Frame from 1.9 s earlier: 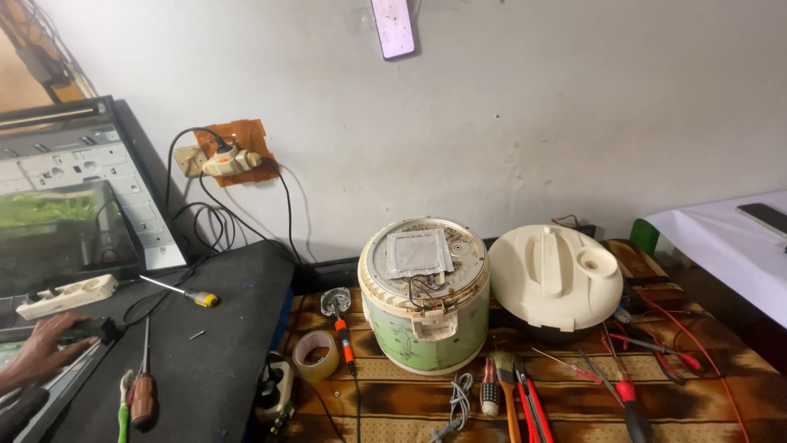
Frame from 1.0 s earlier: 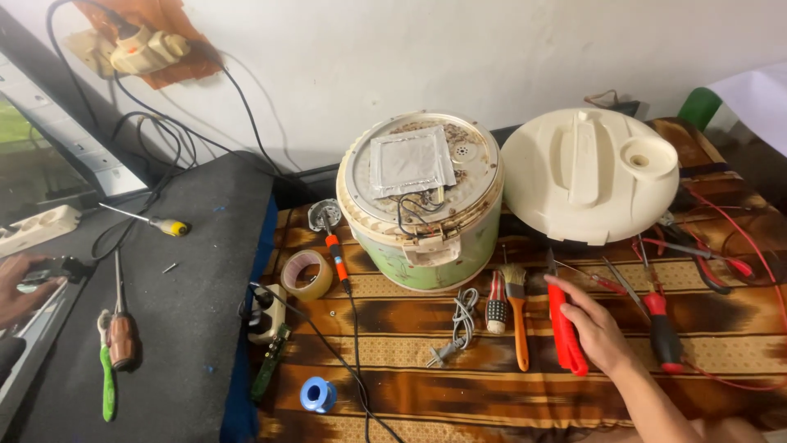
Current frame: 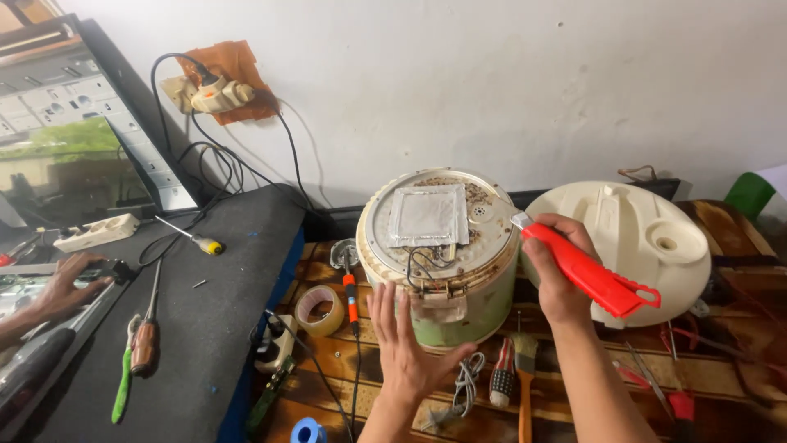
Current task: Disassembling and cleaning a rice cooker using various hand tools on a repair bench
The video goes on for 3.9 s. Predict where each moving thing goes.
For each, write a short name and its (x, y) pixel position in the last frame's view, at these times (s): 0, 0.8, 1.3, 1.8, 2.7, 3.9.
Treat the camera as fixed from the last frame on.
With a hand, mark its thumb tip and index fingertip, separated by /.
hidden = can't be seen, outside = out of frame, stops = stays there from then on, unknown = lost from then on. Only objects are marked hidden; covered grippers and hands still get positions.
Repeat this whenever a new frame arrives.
red utility knife: (585, 267) (578, 246) (580, 253) (587, 251) (585, 248) (549, 267)
left hand: (481, 342)/(404, 291) (485, 271)/(429, 243) stops
right hand: (528, 239)/(539, 216) (530, 220)/(527, 211) (527, 224)/(528, 227) (537, 222)/(533, 226) (527, 227)/(525, 237) (500, 246)/(503, 233)

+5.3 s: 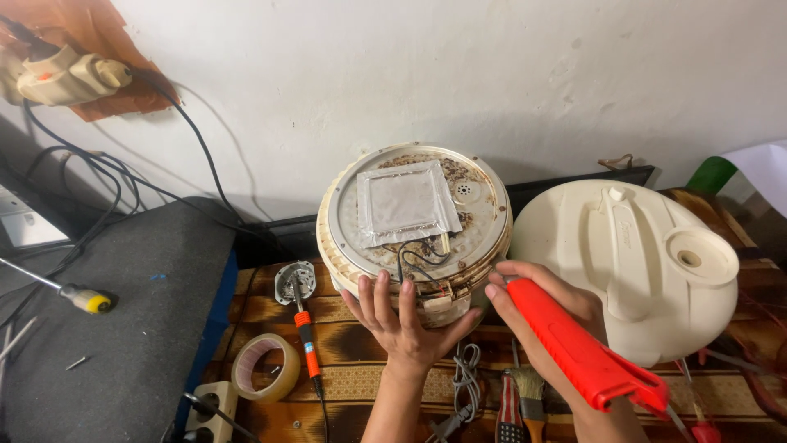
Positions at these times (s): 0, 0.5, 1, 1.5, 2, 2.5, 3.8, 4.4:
red utility knife: (573, 340) (560, 346) (558, 348) (555, 361) (555, 352) (614, 317) (604, 316) (596, 314)
right hand: (493, 290)/(496, 274) (486, 293)/(492, 274) (479, 296)/(484, 275) (480, 300)/(484, 278) (486, 294)/(499, 263) (520, 270)/(521, 250) (514, 272)/(514, 257) (514, 269)/(515, 258)

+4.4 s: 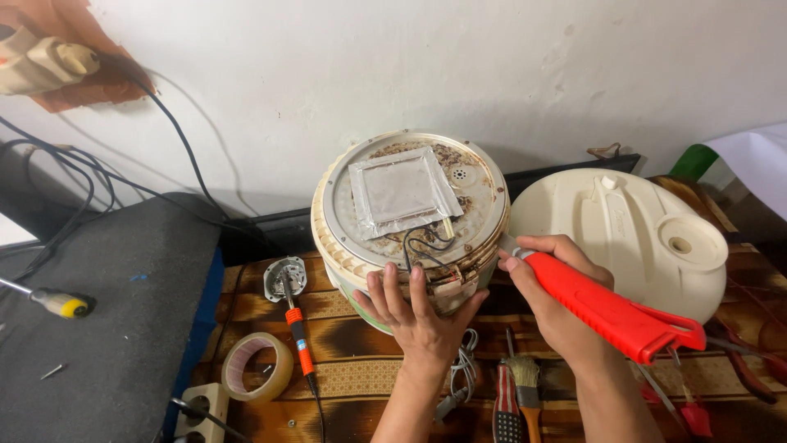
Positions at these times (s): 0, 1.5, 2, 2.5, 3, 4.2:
red utility knife: (600, 303) (608, 292) (620, 250) (616, 253) (628, 254) (607, 266)
right hand: (516, 259)/(516, 247) (506, 279)/(497, 265) (544, 252)/(524, 243) (537, 260)/(520, 253) (540, 252)/(526, 242) (520, 273)/(507, 267)

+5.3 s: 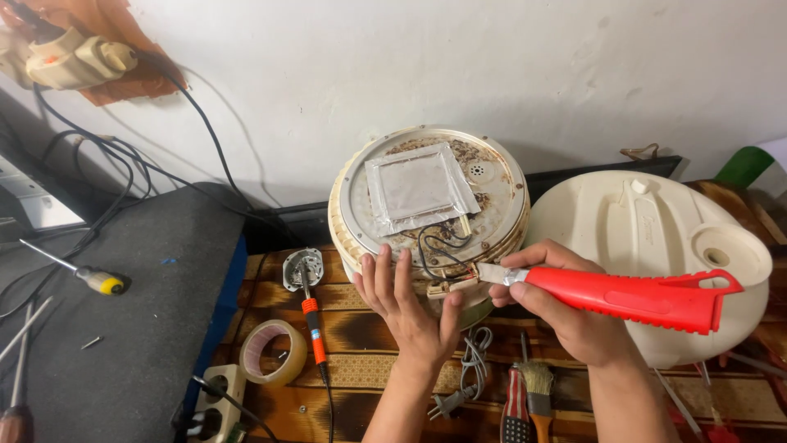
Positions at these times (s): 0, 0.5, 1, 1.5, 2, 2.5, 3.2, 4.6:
red utility knife: (615, 293) (618, 309) (539, 316) (527, 310) stops
left hand: (457, 294)/(404, 255) (458, 300)/(404, 263) (453, 298)/(403, 277) stops
right hand: (516, 284)/(508, 272) (528, 262)/(530, 237) (497, 278)/(515, 234) (491, 273)/(514, 238) stops

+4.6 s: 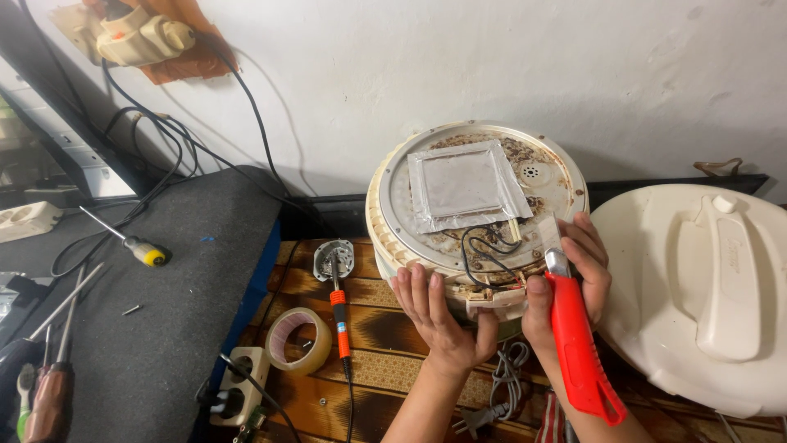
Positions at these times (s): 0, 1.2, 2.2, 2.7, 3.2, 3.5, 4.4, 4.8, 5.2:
red utility knife: (577, 332) (627, 377) (586, 407) (612, 382) (575, 404) (594, 391) (569, 406) (598, 417) (559, 381)
left hand: (481, 309)/(435, 279) (457, 309)/(443, 276) (457, 311)/(442, 279) (457, 311)/(442, 278) (457, 311)/(442, 278) (457, 310)/(442, 278) (456, 310)/(440, 279) (590, 394)/(560, 370) (588, 380)/(544, 337)
right hand: (537, 284)/(567, 248) (531, 337)/(525, 313) (503, 351)/(503, 327) (523, 330)/(520, 317) (493, 346)/(490, 323) (515, 338)/(514, 322) (498, 345)/(499, 327) (588, 356)/(567, 309) (584, 355)/(539, 309)

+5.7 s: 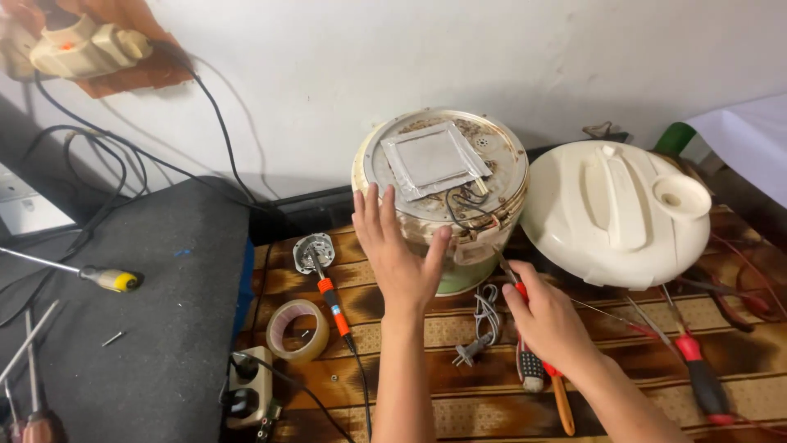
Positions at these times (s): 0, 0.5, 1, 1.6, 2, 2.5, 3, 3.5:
red utility knife: (531, 315) (522, 318) (516, 311) (509, 322) (494, 330) (517, 335) (506, 337) (504, 343)
left hand: (446, 225)/(390, 187) (452, 246)/(398, 201) (450, 247)/(397, 205) (442, 246)/(396, 209) (440, 246)/(396, 210) (447, 248)/(394, 207) stops
right hand: (506, 289)/(506, 267) (495, 297)/(487, 269) (493, 293)/(486, 260) (483, 298)/(482, 260) (467, 304)/(463, 268) (494, 288)/(494, 250) (486, 280)/(481, 272) (480, 283)/(476, 275)

